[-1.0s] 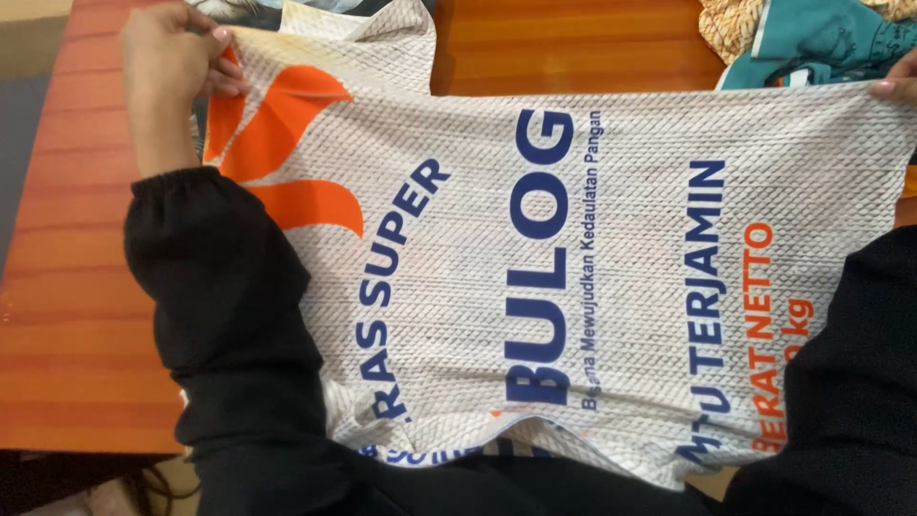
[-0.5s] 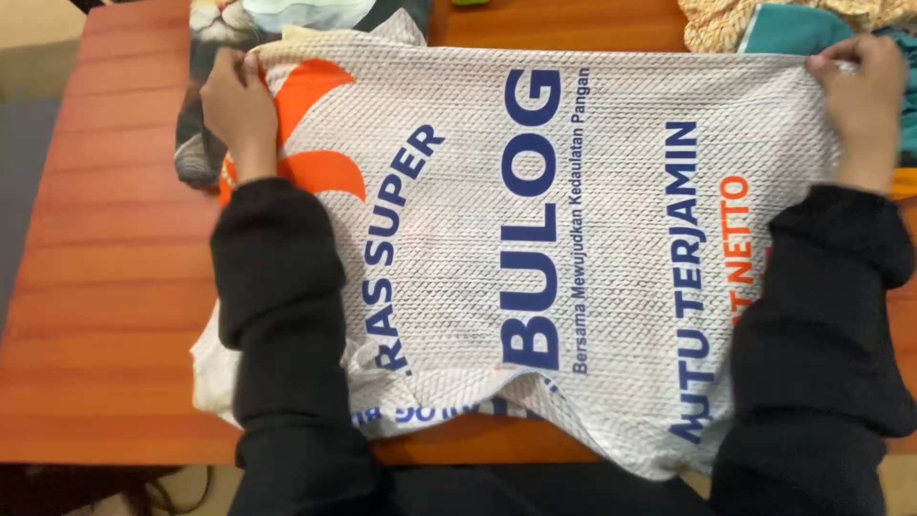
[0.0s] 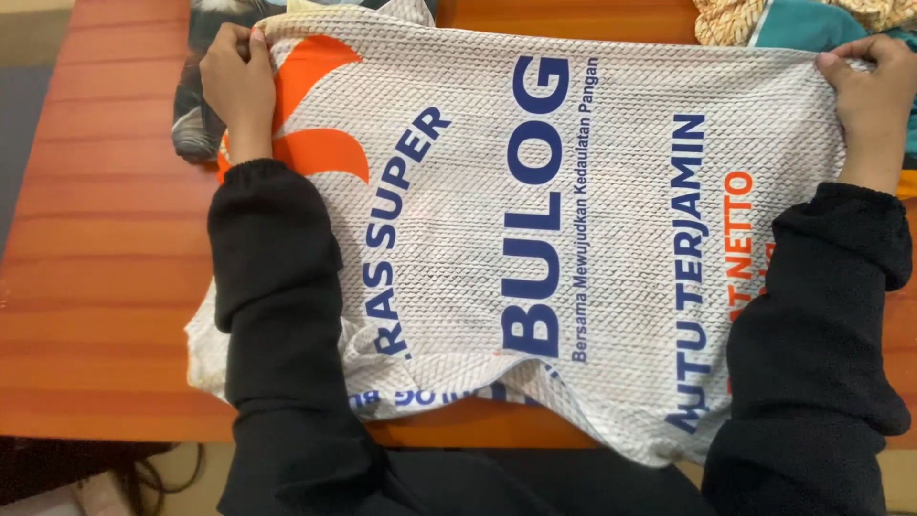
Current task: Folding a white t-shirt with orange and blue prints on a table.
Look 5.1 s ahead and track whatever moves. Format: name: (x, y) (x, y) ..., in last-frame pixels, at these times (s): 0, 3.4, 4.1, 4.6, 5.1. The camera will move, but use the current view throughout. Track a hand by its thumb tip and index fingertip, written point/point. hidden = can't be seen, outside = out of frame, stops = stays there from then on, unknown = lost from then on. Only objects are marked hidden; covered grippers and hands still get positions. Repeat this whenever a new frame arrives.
white BULOG print t-shirt: (527, 222) (554, 254) (531, 266) (531, 278) (540, 286)
left hand: (254, 27)/(254, 41) (253, 99)/(232, 108) (375, 85)/(380, 81) (321, 104)/(314, 100) (327, 71)/(304, 68)
right hand: (827, 74)/(841, 68) (722, 139)/(721, 116) (579, 191)/(585, 160) (583, 194)/(585, 174) (587, 217)/(577, 180)

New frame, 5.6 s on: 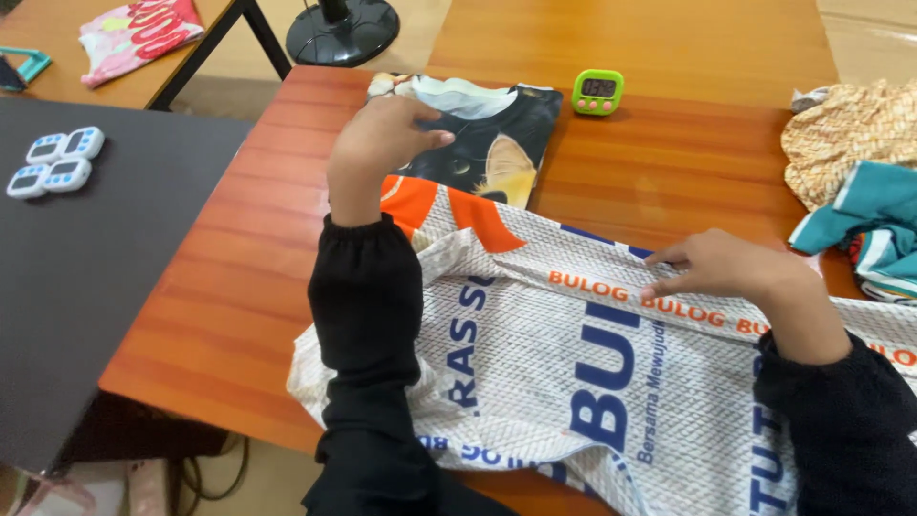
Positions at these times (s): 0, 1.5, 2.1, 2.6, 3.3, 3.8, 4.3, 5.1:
left hand: (448, 141)/(435, 113) (363, 172)/(370, 168) (352, 173)/(360, 166) (363, 136)/(362, 116) (430, 109)/(416, 4) (390, 180)/(403, 153) (371, 175)/(371, 169) (353, 30)/(337, 23)
right hand: (650, 300)/(654, 265) (672, 282)/(677, 251) (721, 289)/(743, 278) (724, 281)/(739, 268) (725, 283)/(750, 272) (729, 287)/(747, 280) (732, 290)/(744, 279) (779, 242)/(771, 230)

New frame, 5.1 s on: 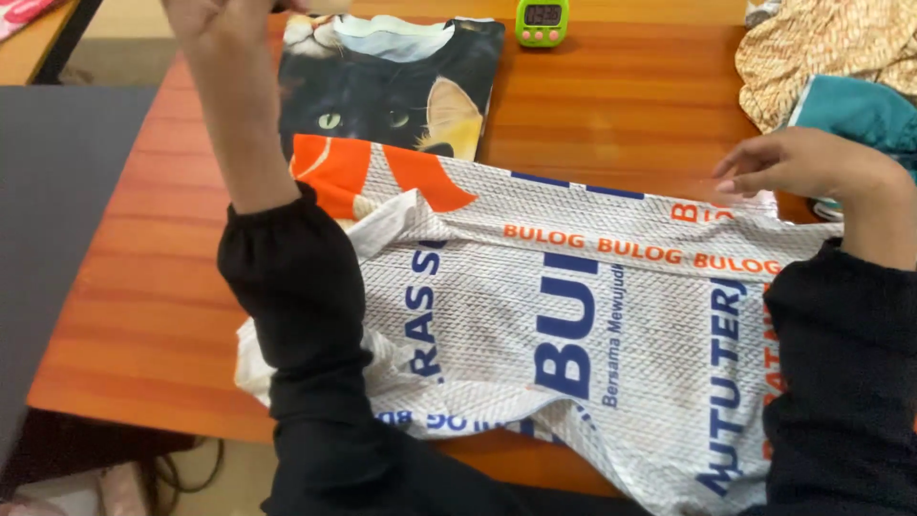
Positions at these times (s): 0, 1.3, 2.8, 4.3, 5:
white BULOG print t-shirt: (566, 318) (557, 327) (558, 335) (561, 334) (551, 335)
left hand: outside (400, 219)/(410, 202) (315, 202)/(307, 189) (319, 195)/(309, 189) (332, 194)/(328, 181)
right hand: (730, 184)/(722, 172) (867, 291)/(869, 272) (848, 279)/(907, 262) (867, 291)/(876, 258) (841, 311)/(842, 273)

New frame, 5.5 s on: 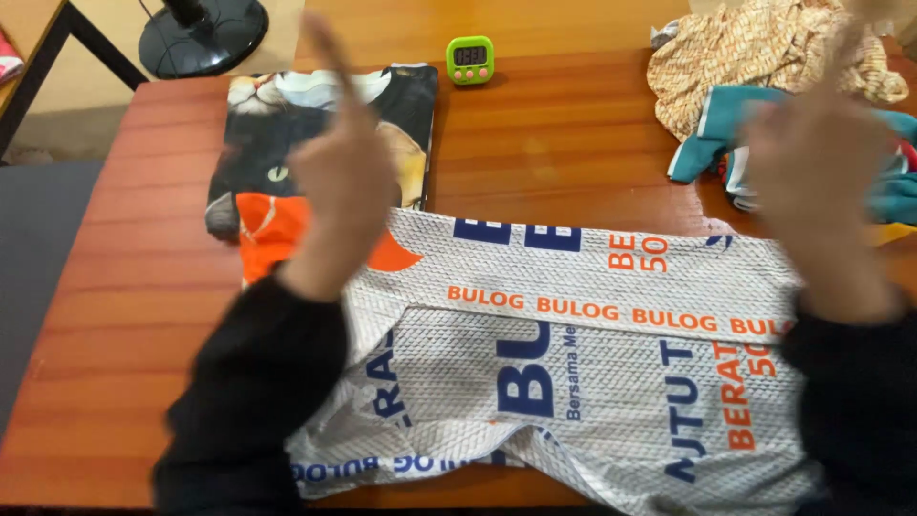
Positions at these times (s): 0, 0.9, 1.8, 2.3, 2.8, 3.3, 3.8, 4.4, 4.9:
white BULOG print t-shirt: (526, 348) (526, 348) (532, 337) (536, 331) (527, 348) (508, 336) (494, 329) (554, 333) (547, 338)
left hand: (368, 130)/(322, 62) (510, 183)/(523, 123) (418, 308)/(448, 281) unknown
right hand: (762, 117)/(790, 136) (549, 175)/(562, 103) (661, 321)/(635, 286) (826, 308)/(830, 266) (737, 311)/(728, 287) (684, 318)/(688, 289) (727, 295)/(728, 282) (715, 265)/(710, 219) unknown

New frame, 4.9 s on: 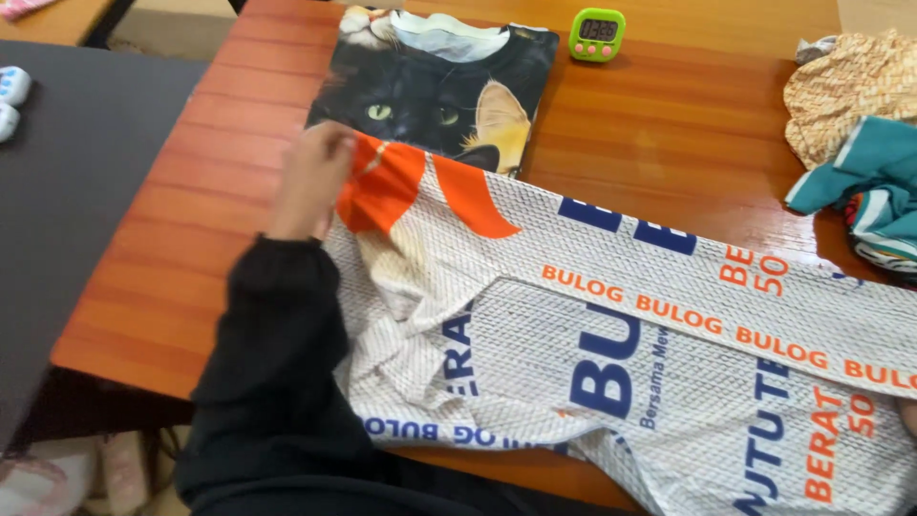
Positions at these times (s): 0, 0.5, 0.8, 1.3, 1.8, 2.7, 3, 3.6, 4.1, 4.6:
left hand: (348, 139)/(348, 135) (332, 131)/(344, 119) (339, 123)/(348, 120) (341, 118)/(345, 114) (319, 61)/outside (333, 131)/(345, 119) (338, 126)/(343, 119) (355, 124)/(344, 121) (348, 111)/(344, 108) (375, 206)/(386, 208)

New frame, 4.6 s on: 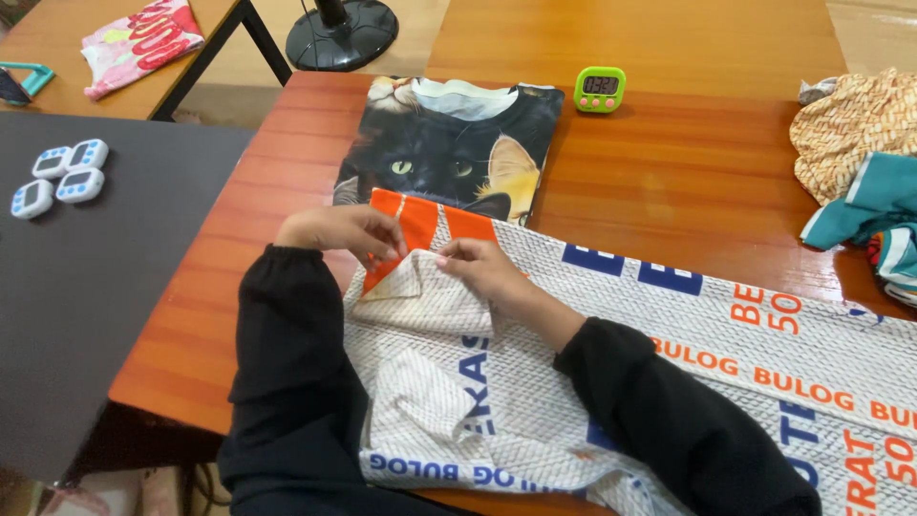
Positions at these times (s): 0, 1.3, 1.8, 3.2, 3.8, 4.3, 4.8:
white BULOG print t-shirt: (616, 380) (613, 381) (607, 380) (610, 385) (610, 385) (603, 373) (584, 362)
left hand: (392, 256)/(403, 257) (388, 225)/(399, 211) (384, 213)/(386, 206) (527, 296)/(527, 246) (478, 263)/(465, 199) (380, 193)/(374, 196) (316, 201)/(324, 194)
right hand: (437, 261)/(434, 263) (466, 246)/(471, 232) (473, 238)/(477, 231) (612, 357)/(628, 284) (779, 320)/(831, 273) (905, 314)/(912, 300) outside

